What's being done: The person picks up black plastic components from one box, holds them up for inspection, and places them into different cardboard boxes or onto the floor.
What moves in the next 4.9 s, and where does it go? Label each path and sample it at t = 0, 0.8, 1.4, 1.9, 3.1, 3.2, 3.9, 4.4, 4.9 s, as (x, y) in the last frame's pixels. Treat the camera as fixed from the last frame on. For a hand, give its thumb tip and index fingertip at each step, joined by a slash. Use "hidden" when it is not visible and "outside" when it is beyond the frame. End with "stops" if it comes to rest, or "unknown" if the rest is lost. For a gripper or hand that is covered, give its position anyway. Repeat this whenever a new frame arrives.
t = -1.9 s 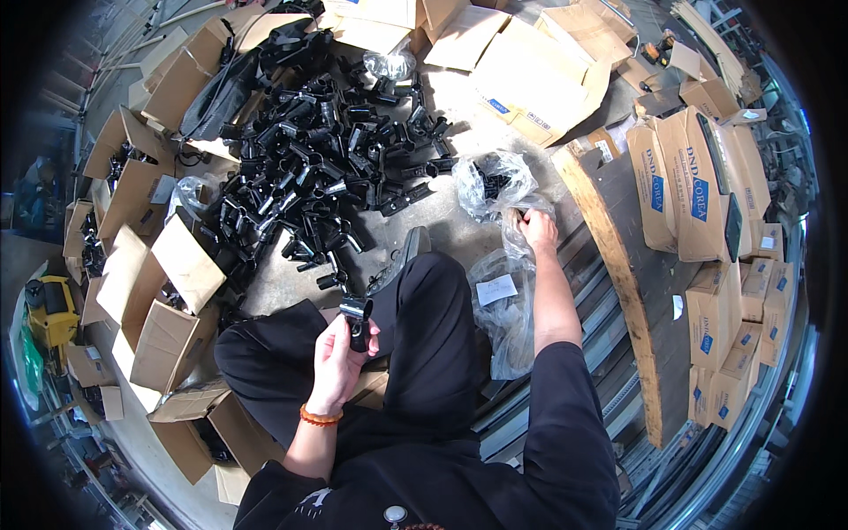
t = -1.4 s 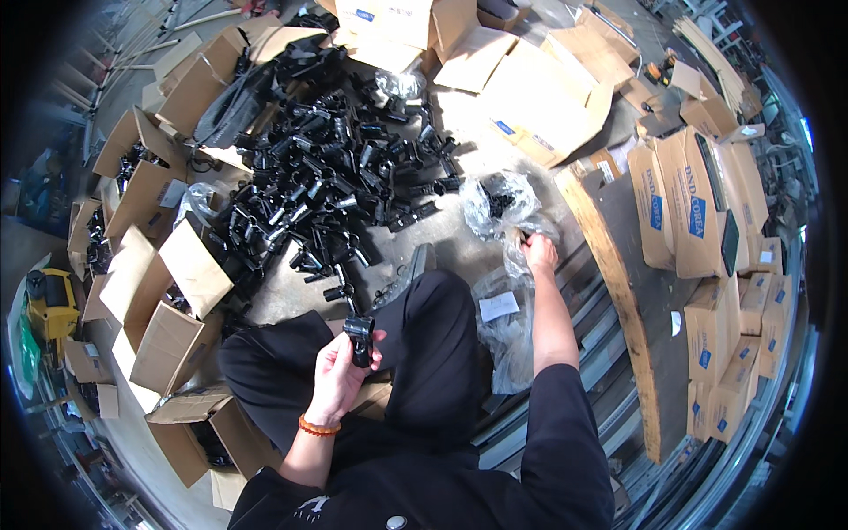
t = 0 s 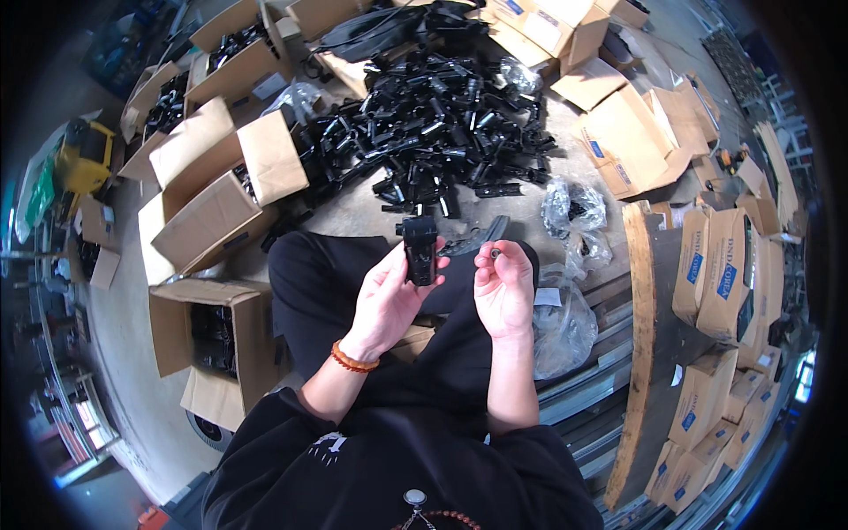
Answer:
small black nut: (496, 253) (418, 273) hidden hidden hidden hidden hidden hidden hidden
left hand: (398, 257)/(425, 234) (388, 276)/(394, 236) (390, 280)/(393, 240) (402, 283)/(404, 246) (392, 277)/(394, 236) (392, 278)/(398, 240) (395, 277)/(398, 240) (397, 280)/(397, 243) (390, 277)/(398, 243)
right hand: (499, 259)/(499, 242) (418, 281)/(427, 266) (415, 278)/(431, 264) (424, 273)/(430, 272) (417, 269)/(422, 268) (415, 266)/(424, 261) (420, 269)/(425, 280) (420, 268)/(425, 270) (415, 273)/(424, 275)

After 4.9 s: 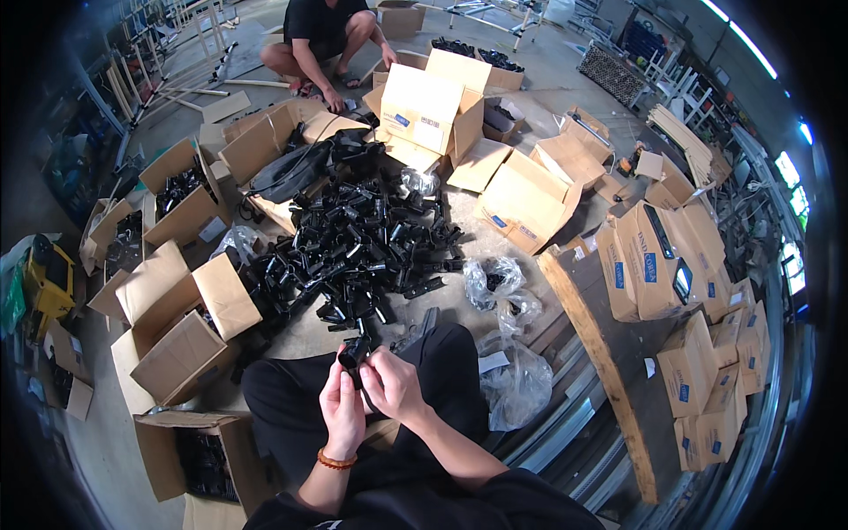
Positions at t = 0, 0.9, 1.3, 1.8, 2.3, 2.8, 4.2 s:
black pipe joint clamp: (354, 354) (364, 366) (364, 380) (373, 379) (379, 373) (378, 376) (361, 356)
left hand: (346, 374)/(346, 348) (361, 388)/(355, 357) (367, 407)/(353, 373) (371, 406)/(358, 373) (386, 409)/(370, 370) (381, 407)/(364, 369) (356, 382)/(346, 350)
right hand: (364, 366)/(372, 366) (355, 372)/(357, 347) (352, 402)/(357, 358) (360, 387)/(365, 361) (367, 379)/(375, 355) (368, 384)/(374, 361) (369, 364)/(368, 358)

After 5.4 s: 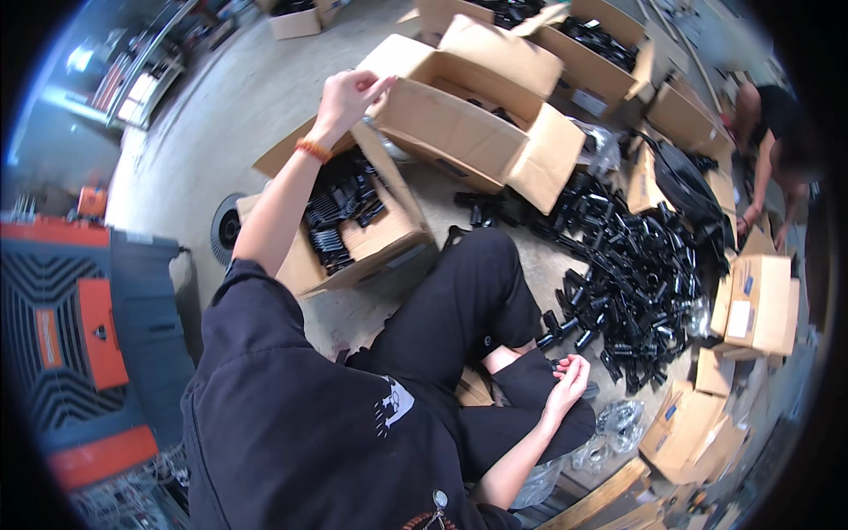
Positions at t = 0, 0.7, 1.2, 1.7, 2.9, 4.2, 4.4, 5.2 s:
black pipe clamp half: hidden hidden hidden (338, 213) (364, 186) (431, 299) (517, 384) (511, 358)
black pipe clamp half: hidden hidden hidden hidden hidden (441, 296) (524, 393) (626, 451)
left hand: (379, 83)/(372, 98) (360, 229)/(360, 222) (353, 226)/(349, 221) (322, 183)/(345, 186) (362, 192)/(357, 183) (432, 260)/(435, 269) (525, 366)/(511, 374) (527, 338)/(539, 345)
right hand: (576, 358)/(566, 355) (556, 377)/(546, 374) (550, 372)/(540, 370) (500, 340)/(492, 339) (516, 382)/(514, 380) (504, 385)/(550, 372) (506, 394)/(550, 377) (592, 434)/(664, 484)

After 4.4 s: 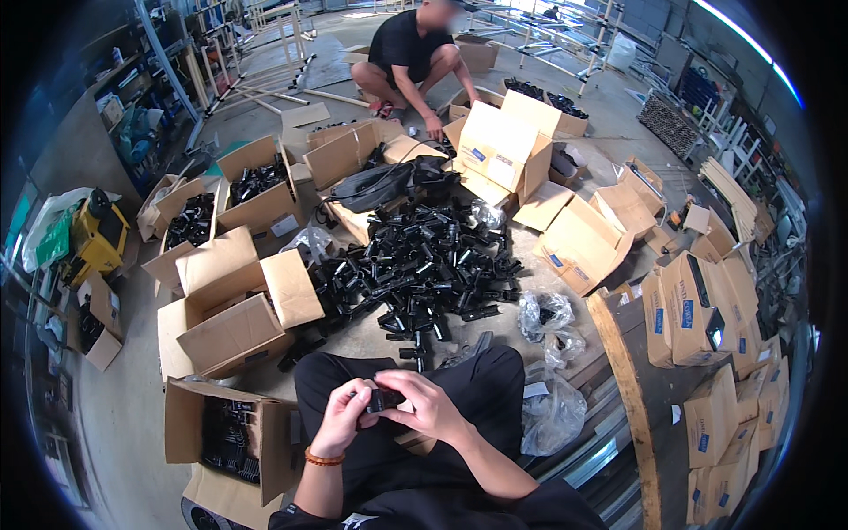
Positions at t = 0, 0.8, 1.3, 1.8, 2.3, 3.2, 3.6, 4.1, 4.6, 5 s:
black pipe clamp half: (376, 400) (376, 395) (382, 392) (406, 387) (402, 401) (403, 398) (410, 403) (430, 393) (413, 390) (402, 383)
black pipe clamp half: (387, 399) (456, 338) (412, 398) (415, 392) (407, 402) (408, 400) (416, 403) (435, 392) (419, 390) (407, 382)
left hand: (362, 388)/(366, 400) (365, 377)/(383, 371) (364, 378)/(371, 350) (402, 388)/(412, 371) (426, 406)/(425, 382) (381, 384)/(397, 375) (394, 388)/(408, 383) (429, 406)/(421, 383) (420, 403)/(414, 383) (410, 393)/(404, 369)
right hand: (384, 412)/(383, 375) (432, 362)/(516, 303) (400, 404)/(408, 384) (406, 405)/(415, 387) (408, 428)/(408, 403) (406, 411)/(399, 405) (407, 413)/(401, 408) (443, 384)/(421, 388) (430, 383)/(423, 375) (420, 390)/(419, 382)

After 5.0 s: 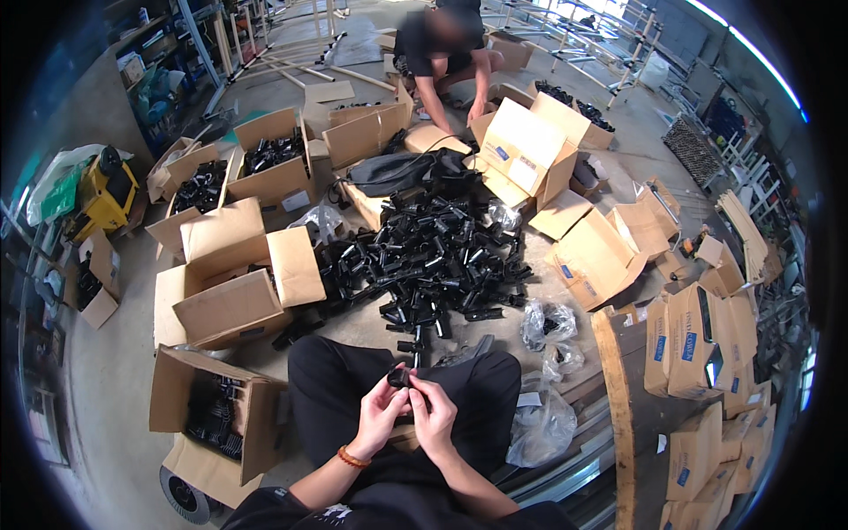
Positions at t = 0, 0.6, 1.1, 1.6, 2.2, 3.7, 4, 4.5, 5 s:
black pipe clamp half: (398, 380) (392, 384) (430, 378) (430, 391) (432, 395) (417, 363) (418, 365) (419, 364) (403, 356)
black pipe clamp half: (403, 380) (398, 385) (436, 379) (436, 392) (437, 396) (421, 362) (421, 364) (423, 361) (407, 352)
small black bolt: hidden hidden hidden hidden hidden hidden hidden (555, 319) (444, 355)
left hand: (404, 392)/(401, 366) (399, 397)/(399, 373) (428, 383)/(439, 361) (427, 406)/(435, 365) (430, 424)/(431, 376) (420, 363)/(424, 360) (420, 366)/(426, 362) (425, 366)/(433, 360) (409, 367)/(421, 344)
right hand: (415, 390)/(415, 381) (405, 407)/(418, 387) (417, 414)/(438, 341) (417, 413)/(443, 364) (421, 418)/(427, 373) (537, 329)/(542, 325) (537, 326)/(541, 325) (562, 318)/(564, 318) (438, 359)/(446, 344)

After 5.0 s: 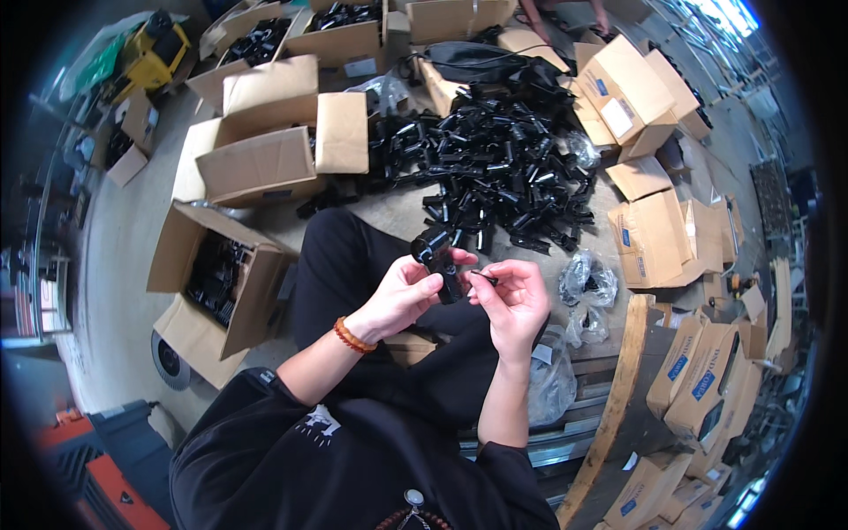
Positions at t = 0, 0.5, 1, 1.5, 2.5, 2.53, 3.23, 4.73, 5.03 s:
black pipe clamp half: (436, 261) (430, 278) (433, 278) (440, 306) (435, 268) (436, 268) (441, 289) (445, 272) (449, 274)
black pipe clamp half: (441, 258) (435, 275) (438, 277) (445, 306) (440, 268) (441, 268) (446, 288) (450, 271) (454, 274)
small black bolt: (484, 277) (456, 285) (457, 287) (467, 308) hidden hidden hidden hidden hidden
left hand: (439, 278)/(461, 253) (436, 310)/(456, 267) (447, 317)/(455, 265) (457, 344)/(461, 287) (446, 283)/(449, 264) (446, 282)/(449, 266) (428, 295)/(463, 273) (435, 284)/(455, 255) (439, 293)/(458, 254)
right hand: (475, 279)/(490, 264) (439, 284)/(468, 268) (453, 293)/(465, 285) (462, 315)/(471, 302) (427, 305)/(452, 273) (427, 303)/(453, 273) (458, 313)/(444, 291) (441, 306)/(468, 285) (446, 307)/(472, 288)

